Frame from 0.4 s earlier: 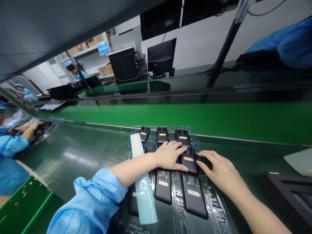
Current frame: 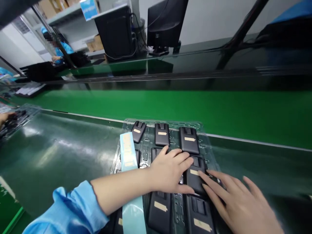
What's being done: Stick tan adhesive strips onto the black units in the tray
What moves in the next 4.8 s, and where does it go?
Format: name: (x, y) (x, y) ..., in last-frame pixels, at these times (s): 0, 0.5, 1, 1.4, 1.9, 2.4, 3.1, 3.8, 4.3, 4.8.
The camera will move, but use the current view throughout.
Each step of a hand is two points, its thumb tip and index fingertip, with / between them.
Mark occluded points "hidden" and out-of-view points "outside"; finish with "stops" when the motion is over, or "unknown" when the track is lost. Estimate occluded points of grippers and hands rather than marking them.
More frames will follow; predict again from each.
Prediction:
tan adhesive strip: (190, 139) (190, 139) (190, 139) (190, 139) hidden hidden (184, 142) hidden hidden hidden
left hand: (196, 195)/(192, 160) (195, 195)/(191, 160) (170, 150)/(171, 133) (186, 147)/(190, 139) (184, 149)/(192, 141) (186, 149)/(192, 140) (194, 142)/(193, 141) (188, 142)/(183, 141) (170, 140)/(173, 139) (170, 145)/(179, 140)
right hand: (211, 191)/(200, 176) (216, 179)/(206, 169) (198, 139)/(201, 137) (193, 143)/(193, 135) (195, 144)/(192, 136) (196, 144)/(190, 136) (195, 142)/(188, 138) (197, 144)/(193, 144) (196, 145)/(192, 142) (196, 149)/(189, 142)

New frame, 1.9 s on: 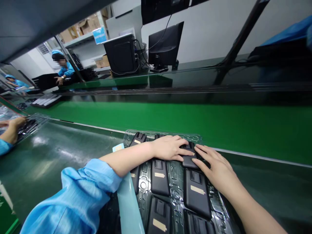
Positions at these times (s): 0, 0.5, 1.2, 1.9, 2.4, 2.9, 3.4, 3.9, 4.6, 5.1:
left hand: (184, 162)/(192, 154) (186, 162)/(192, 153) (194, 155)/(193, 154) (188, 154)/(184, 153) (170, 151)/(173, 151) (171, 157)/(180, 152) (171, 156)/(180, 152) (172, 155)/(181, 150) (151, 138)/(152, 142) (162, 146)/(159, 146)
right hand: (195, 157)/(192, 149) (195, 157)/(191, 149) (195, 155)/(189, 151) (197, 157)/(193, 157) (196, 158)/(193, 155) (195, 162)/(189, 155) (198, 165)/(189, 158) (196, 160)/(194, 154) (165, 142)/(167, 145) (164, 144)/(166, 148)

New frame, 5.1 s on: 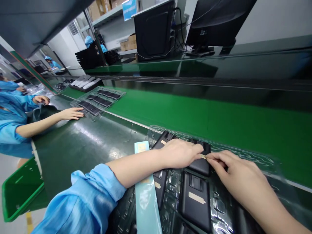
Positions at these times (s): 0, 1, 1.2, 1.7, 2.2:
tan adhesive strip: (202, 156) hidden hidden hidden (174, 158)
left hand: (201, 157)/(195, 155) (206, 158)/(199, 155) (210, 159)/(202, 153) (196, 153)/(193, 156) (171, 160)/(170, 161)
right hand: (210, 157)/(205, 161) (213, 180)/(202, 168) (211, 181)/(199, 169) (203, 182)/(190, 166) (208, 172)/(193, 161)

